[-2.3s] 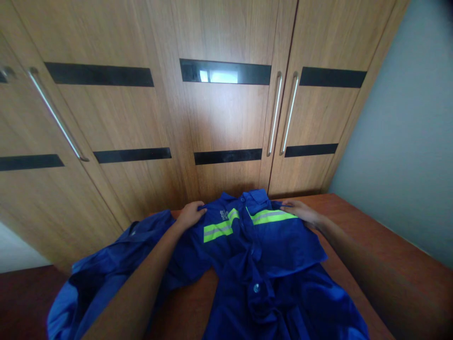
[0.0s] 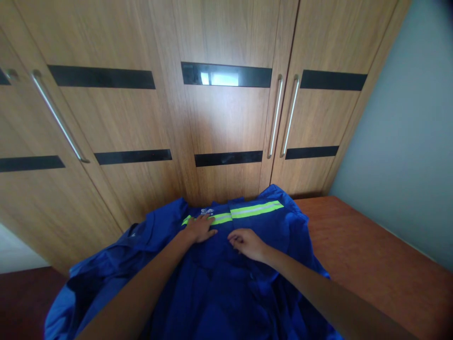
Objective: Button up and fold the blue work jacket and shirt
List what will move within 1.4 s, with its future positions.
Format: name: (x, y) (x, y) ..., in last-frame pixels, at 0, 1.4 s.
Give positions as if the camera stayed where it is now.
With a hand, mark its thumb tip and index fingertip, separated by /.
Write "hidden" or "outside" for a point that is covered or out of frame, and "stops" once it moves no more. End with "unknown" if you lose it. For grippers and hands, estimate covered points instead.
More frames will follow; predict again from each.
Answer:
bright blue work shirt with reflective stripe: (241, 269) (241, 288)
left hand: (217, 231)/(215, 218) (232, 259)/(233, 239)
right hand: (233, 243)/(227, 241) (244, 250)/(247, 234)

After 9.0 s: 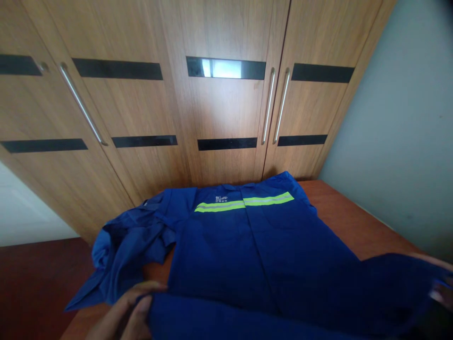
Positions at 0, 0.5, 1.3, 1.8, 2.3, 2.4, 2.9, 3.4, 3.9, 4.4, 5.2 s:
bright blue work shirt with reflective stripe: hidden (252, 241) (269, 244) (271, 238) (270, 238) (268, 238) (265, 240) (265, 240) (266, 242) (265, 237) (266, 234)

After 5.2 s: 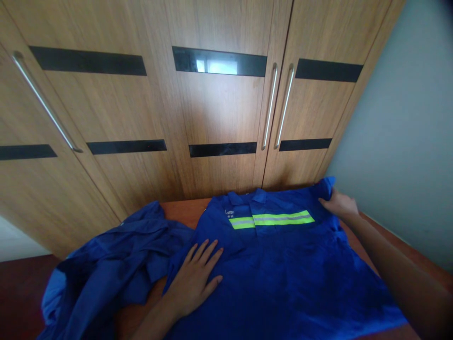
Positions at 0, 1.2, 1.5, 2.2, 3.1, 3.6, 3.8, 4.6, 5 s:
bright blue work shirt with reflective stripe: (273, 264) (266, 271) (264, 273) (255, 274) (250, 274) (251, 266) (250, 262) (256, 289) (251, 282)
left hand: (219, 278)/(225, 251) (219, 278)/(225, 250) (213, 255)/(217, 245) (193, 222)/(196, 223) (192, 229)/(192, 228) (206, 209)/(206, 210) (208, 206)/(207, 205) (180, 301)/(196, 297) (173, 283)/(188, 279)

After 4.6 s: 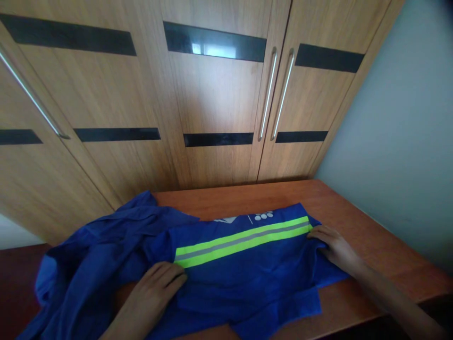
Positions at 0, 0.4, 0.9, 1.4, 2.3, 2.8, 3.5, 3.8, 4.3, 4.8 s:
bright blue work shirt with reflective stripe: (248, 272) (244, 267) (245, 266) (256, 261) (242, 260) (232, 270) (236, 271) (256, 246) (281, 213) (285, 211)
left hand: (174, 283)/(190, 280) (167, 267)/(182, 264) (249, 255)/(248, 232) (272, 253)/(266, 228) (218, 267)/(220, 243) (174, 242)/(180, 228) (220, 256)/(223, 232) (240, 251)/(240, 229) (271, 217)/(268, 203) (267, 225)/(266, 212)
right hand: (323, 245)/(307, 239) (320, 243)/(302, 235) (315, 218)/(315, 216) (323, 209)/(314, 207) (204, 251)/(202, 235) (183, 292)/(192, 281) (241, 254)/(243, 230) (260, 234)/(261, 215) (285, 204)/(284, 194) (285, 201)/(280, 193)

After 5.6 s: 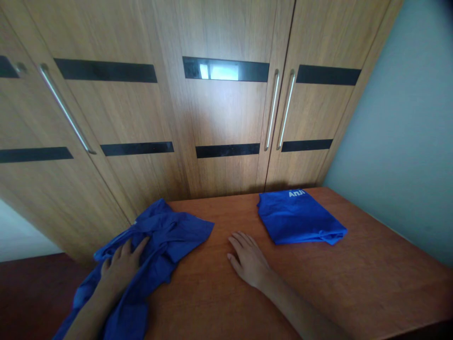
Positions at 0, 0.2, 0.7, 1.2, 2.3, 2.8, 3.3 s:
dark blue work jacket: (138, 264) (143, 262) (178, 260) (205, 269) (222, 277) (224, 273) (221, 266)
left hand: (146, 251)/(147, 238) (158, 252)/(156, 236) (195, 253)/(196, 236) (219, 278)/(225, 252) (160, 251)/(158, 246) (188, 274)/(195, 267) (213, 268)/(221, 254)
right hand: (231, 256)/(229, 239) (232, 253)/(231, 237) (237, 246)/(236, 231) (250, 244)/(245, 234) (294, 273)/(301, 288) (229, 224)/(230, 212) (222, 209)/(216, 207)

